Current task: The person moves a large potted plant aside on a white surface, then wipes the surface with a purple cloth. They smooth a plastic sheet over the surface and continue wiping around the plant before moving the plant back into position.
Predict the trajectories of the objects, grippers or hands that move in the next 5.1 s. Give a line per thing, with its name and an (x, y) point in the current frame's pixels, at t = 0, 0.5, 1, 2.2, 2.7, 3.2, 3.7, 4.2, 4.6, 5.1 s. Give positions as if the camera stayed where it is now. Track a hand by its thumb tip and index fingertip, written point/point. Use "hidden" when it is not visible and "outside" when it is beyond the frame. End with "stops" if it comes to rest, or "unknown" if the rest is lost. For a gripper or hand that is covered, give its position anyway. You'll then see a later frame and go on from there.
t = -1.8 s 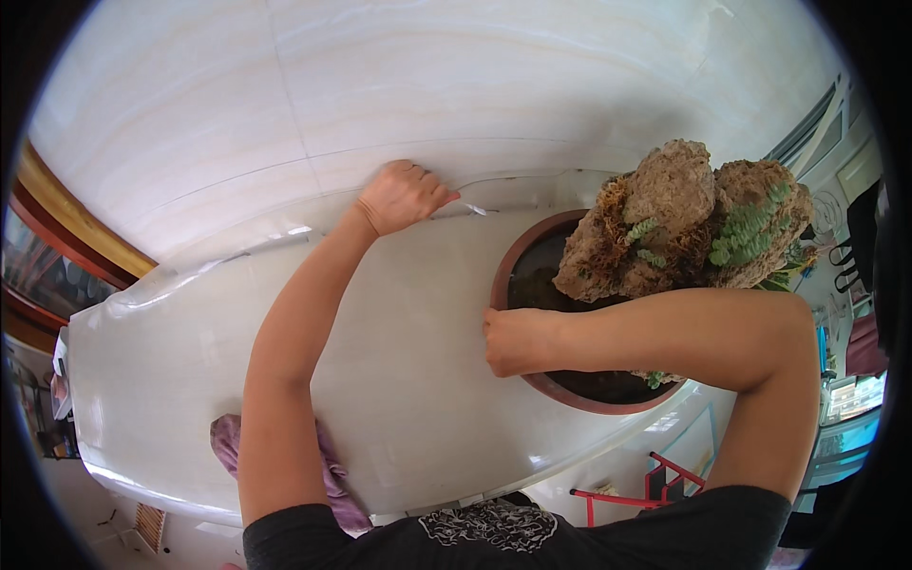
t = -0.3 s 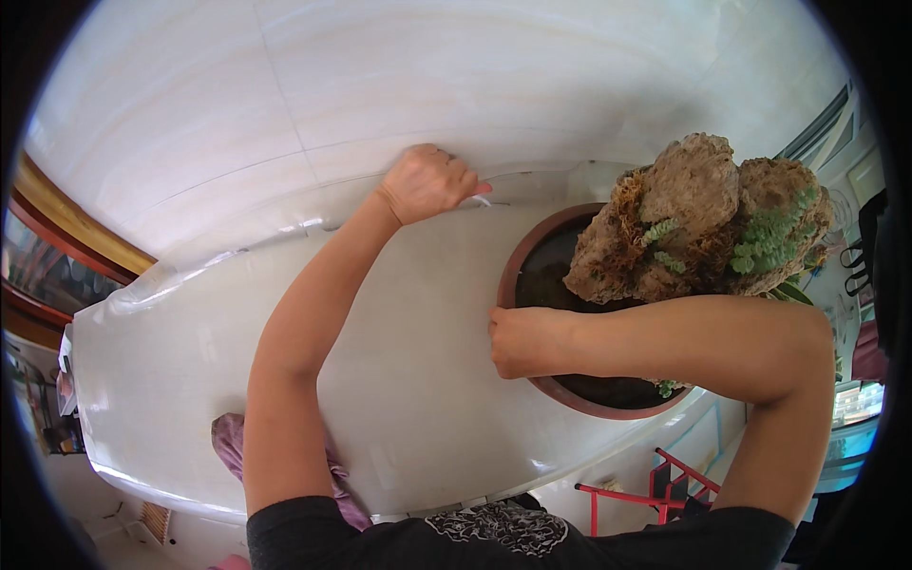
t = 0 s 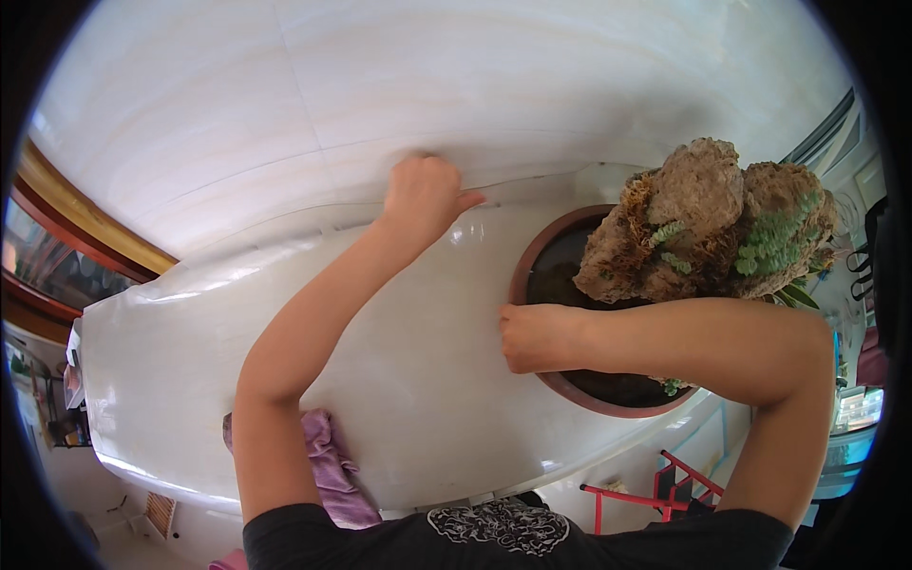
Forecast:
rock planter in oval brown pot: (664, 274) (665, 274) (674, 270) (683, 286) (671, 275) (671, 275) (648, 241) (636, 232) (639, 214) (627, 215)
clear plastic sheet: (406, 349) (398, 357) (401, 368) (429, 352) (427, 348) (413, 356) (418, 353) stops
left hand: (470, 200)/(439, 197) (374, 241)/(388, 221) (376, 230)/(368, 237) (379, 166)/(369, 196) (395, 170)/(381, 191) (459, 183)/(425, 192) (500, 194)/(472, 190) (487, 190)/(465, 194) (498, 182)/(481, 193) (515, 185)/(482, 194)
right hand: (533, 349)/(539, 349) (539, 345)/(543, 345) (518, 342)/(509, 326) (526, 361)/(559, 386) (546, 372)/(560, 360) (529, 323)/(529, 319) (537, 334)/(539, 333) (539, 335)/(537, 337) stops

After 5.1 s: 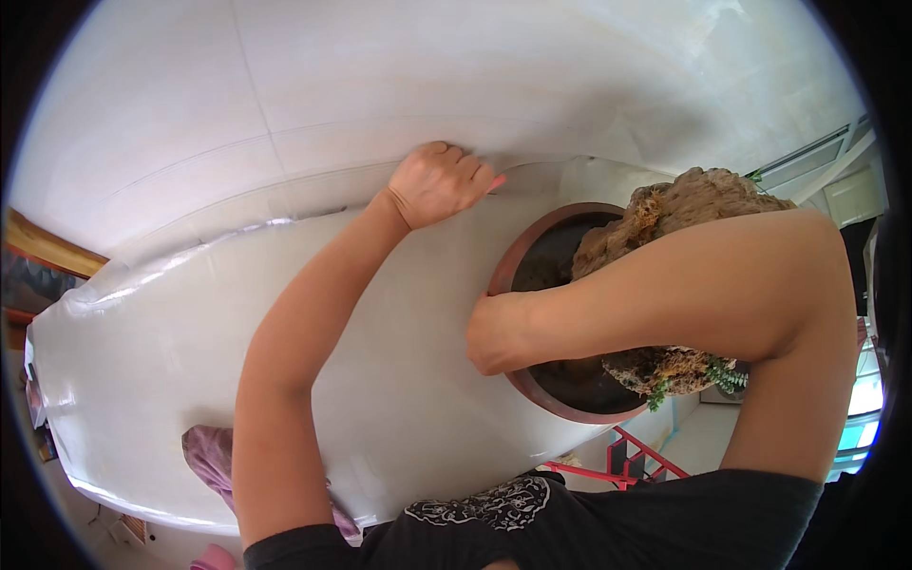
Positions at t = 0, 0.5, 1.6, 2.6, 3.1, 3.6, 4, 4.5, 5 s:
rock planter in oval brown pot: (638, 242) (633, 241) (634, 242) (620, 247) (618, 240) (614, 245) (624, 235) (641, 271) (641, 271)
clear plastic sheet: (385, 356) (380, 358) (375, 361) (379, 361) (381, 359) (380, 356) (382, 355) (380, 334) (380, 334)
left hand: (496, 177)/(459, 185) (496, 174)/(461, 179) (445, 212)/(391, 226) (445, 203)/(394, 209) (440, 198)/(397, 205) (440, 194)/(398, 200) (444, 189)/(401, 195) (437, 163)/(419, 163) (386, 376)/(379, 362)
right hand: (512, 344)/(511, 346) (512, 344)/(511, 345) (509, 341)/(511, 340) (507, 343)/(509, 345) (513, 348)/(512, 349) (512, 359)/(504, 357) (507, 355)/(506, 355) (495, 371)/(483, 369) (445, 520)/(467, 516)

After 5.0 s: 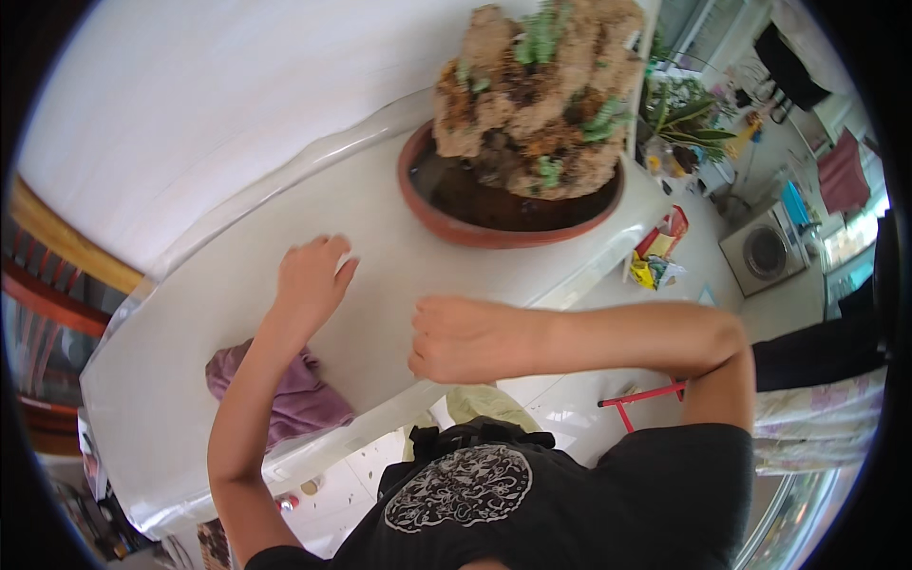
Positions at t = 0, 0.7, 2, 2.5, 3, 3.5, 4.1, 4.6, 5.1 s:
clear plastic sheet: (378, 278) (378, 278) (349, 318) (349, 314) (420, 289) (393, 288) stops
left hand: (351, 259)/(344, 251) (547, 311)/(543, 283) (367, 404)/(363, 434) (351, 389)/(351, 425) (408, 358)/(365, 384) (471, 259)/(435, 254) (468, 270)/(440, 270) (557, 319)/(547, 289) (528, 454)/(517, 444)
right hand: (425, 363)/(445, 354) (649, 317)/(641, 307) (622, 175)/(632, 181) (627, 168)/(638, 177) (631, 171)/(631, 159) (600, 145)/(595, 137) (613, 119)/(604, 114) (644, 252)/(651, 248) (549, 324)/(539, 318)

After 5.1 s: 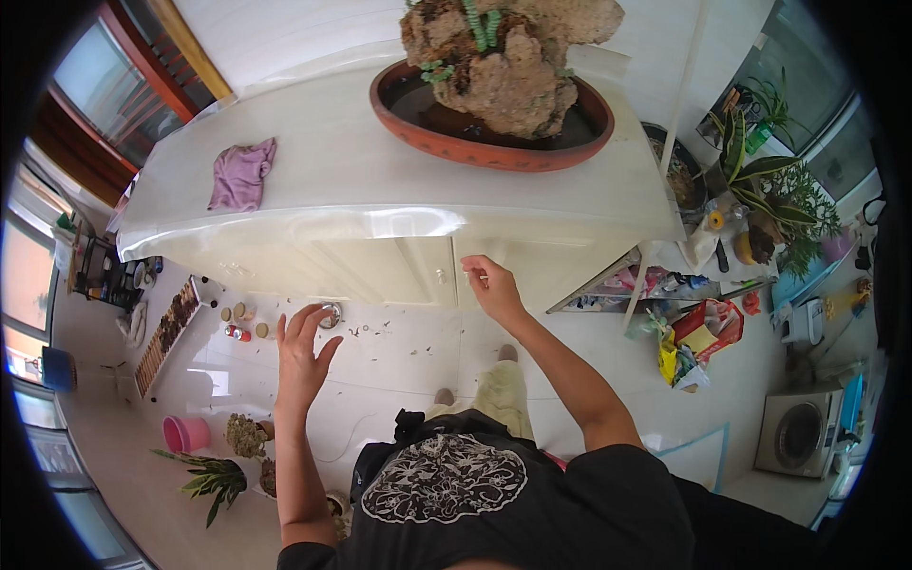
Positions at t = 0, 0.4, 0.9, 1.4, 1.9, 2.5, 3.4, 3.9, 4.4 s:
clear plastic sheet: (349, 164) (349, 164) (349, 164) (349, 164) (349, 164) (318, 156) (301, 154) (304, 188) (303, 140)
left hand: (337, 340)/(327, 313) (306, 343)/(297, 323) (347, 235)/(339, 218) (374, 145)/(349, 147) (406, 140)/(382, 141) (419, 152)/(389, 155) (420, 167)/(375, 163) (436, 157)/(382, 148) (422, 153)/(378, 152)
right hand: (471, 273)/(464, 261) (442, 295)/(431, 287) (579, 213)/(571, 197) (615, 128)/(609, 119) (596, 55)/(594, 46) (551, 70)/(543, 52) (533, 63)/(521, 46) (547, 78)/(537, 61) (563, 66)/(552, 50)

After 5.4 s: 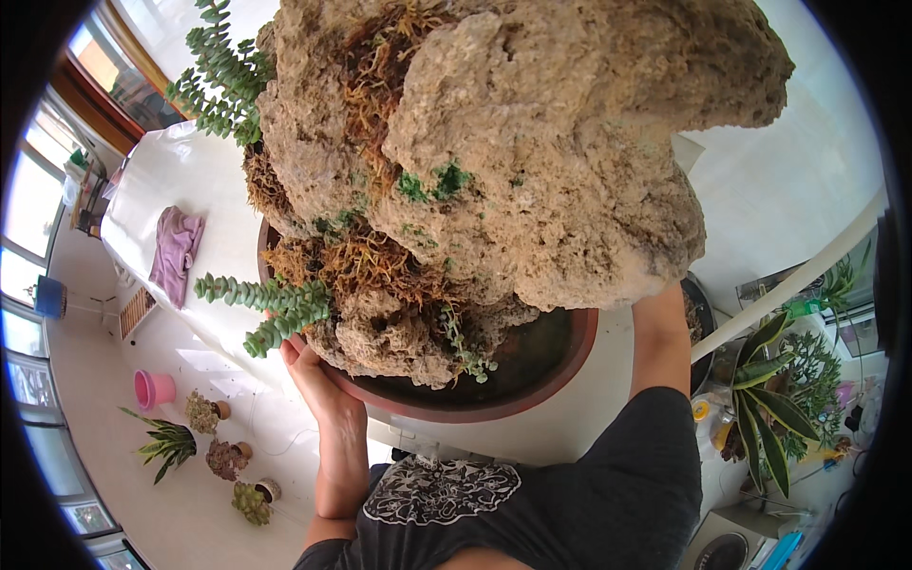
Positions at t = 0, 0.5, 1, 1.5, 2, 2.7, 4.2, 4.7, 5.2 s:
rock planter in oval brown pot: (456, 228) (445, 226) (438, 245) (405, 236) stops
clear plastic sheet: (235, 249) (231, 246) (237, 256) (297, 232) (297, 232) (297, 232) (297, 232) (260, 235) (257, 238)
purple cloth: (175, 254) (175, 254) (175, 254) (175, 254) (175, 254) (189, 257) (193, 269) (266, 241) (263, 253)
left hand: (324, 338)/(287, 306) (328, 337)/(278, 303) (337, 333)/(274, 285) (265, 334)/(251, 294) (195, 325)/(180, 302) (174, 228)/(177, 215) (171, 173)/(173, 150) (136, 265)/(139, 283) (137, 264)/(133, 276)
right hand: (605, 171)/(593, 147) (600, 160)/(585, 138) (611, 143)/(591, 117) (666, 335)/(652, 308) (411, 421)/(388, 417) (281, 335)/(267, 328) (186, 276)/(188, 244) (257, 247)/(258, 207) (239, 257)/(262, 214)

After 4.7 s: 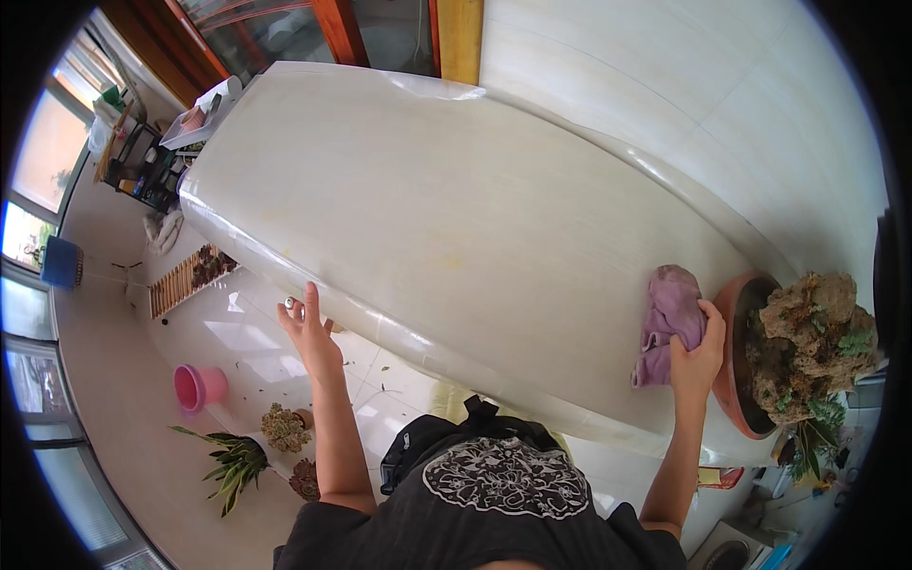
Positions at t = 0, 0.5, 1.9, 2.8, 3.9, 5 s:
clear plastic sheet: (463, 249) (473, 256) (549, 273) (549, 273) (555, 287) (551, 291)
purple cloth: (670, 323) (690, 343) (678, 326) stops
left hand: (310, 289)/(284, 305) (317, 288)/(278, 296) (329, 290)/(262, 288) (580, 366)/(585, 338) (638, 164)/(637, 155) (660, 194)/(623, 196)
right hand: (686, 337)/(703, 303) (711, 358)/(728, 321) (580, 391)/(569, 359) (708, 323)/(706, 317) (703, 326)/(703, 326) (697, 335)/(699, 336)

